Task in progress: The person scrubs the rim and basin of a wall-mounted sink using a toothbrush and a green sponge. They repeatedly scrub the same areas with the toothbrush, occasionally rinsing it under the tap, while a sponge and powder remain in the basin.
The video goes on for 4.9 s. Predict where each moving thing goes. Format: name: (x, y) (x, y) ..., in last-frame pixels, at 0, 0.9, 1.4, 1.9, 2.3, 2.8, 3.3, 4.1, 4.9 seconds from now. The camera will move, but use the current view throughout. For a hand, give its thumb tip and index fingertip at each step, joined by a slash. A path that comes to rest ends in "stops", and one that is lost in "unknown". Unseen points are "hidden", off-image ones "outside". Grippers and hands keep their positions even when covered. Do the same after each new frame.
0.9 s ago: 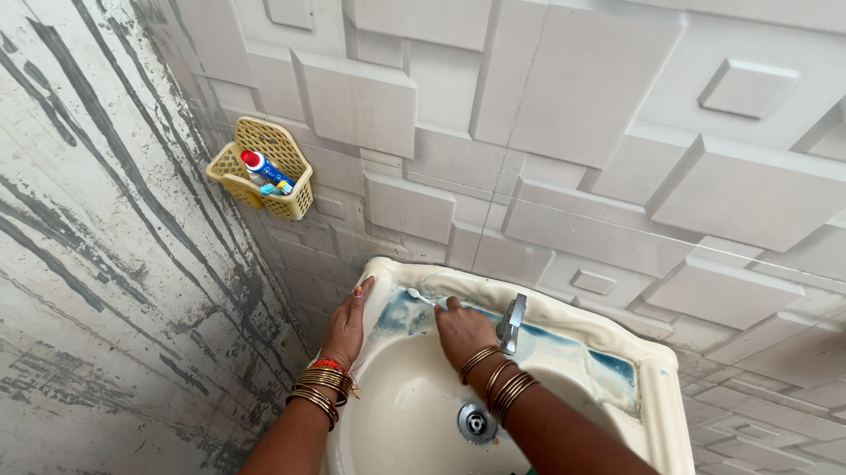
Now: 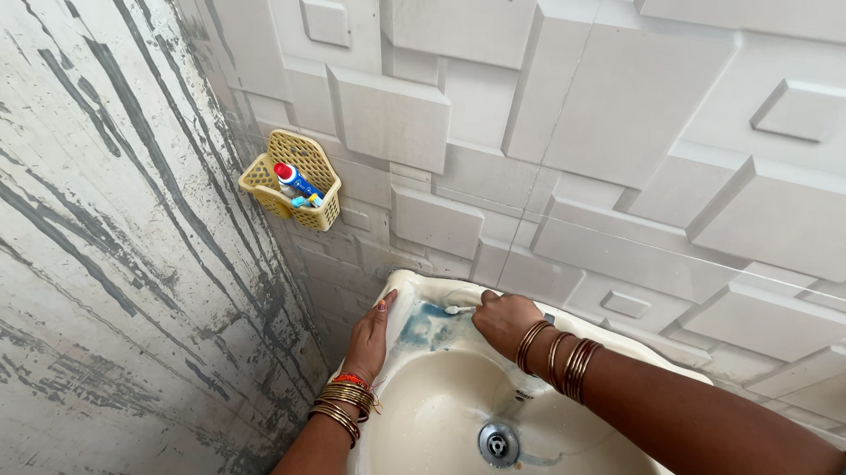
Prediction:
white toothbrush: (467, 310) (446, 300) (450, 304) (468, 309) (439, 304) (427, 317) (423, 329) (407, 352) (409, 344)
left hand: (381, 300)/(395, 291) (382, 300)/(395, 291) (383, 298)/(396, 287) (380, 297)/(393, 286) (381, 294)/(394, 284) (381, 294)/(394, 286) (379, 293)/(393, 285) (370, 292)/(388, 285) (359, 290)/(384, 282)
right hand: (490, 324)/(485, 314) (484, 324)/(475, 304) (493, 330)/(478, 305) (503, 331)/(488, 311) (472, 332)/(454, 307) (447, 347)/(439, 334) (441, 353)/(432, 342) (432, 385)/(426, 379) (413, 393)/(413, 388)

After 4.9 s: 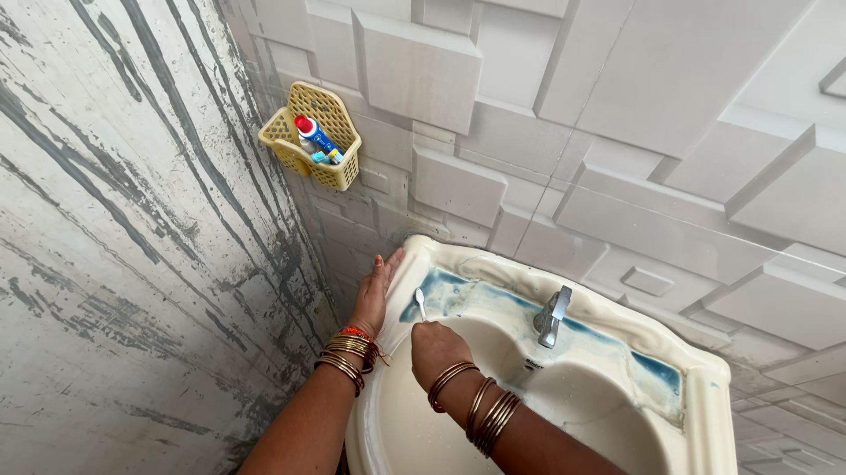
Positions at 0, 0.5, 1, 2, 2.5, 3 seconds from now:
white toothbrush: (423, 310) (425, 303) (417, 318) (466, 296) (440, 317) (465, 304)
right hand: (425, 358)/(425, 354) (427, 352)/(426, 348) (426, 351)/(425, 347) (475, 343)/(464, 318) (481, 351)/(466, 329) (486, 353)/(473, 327)

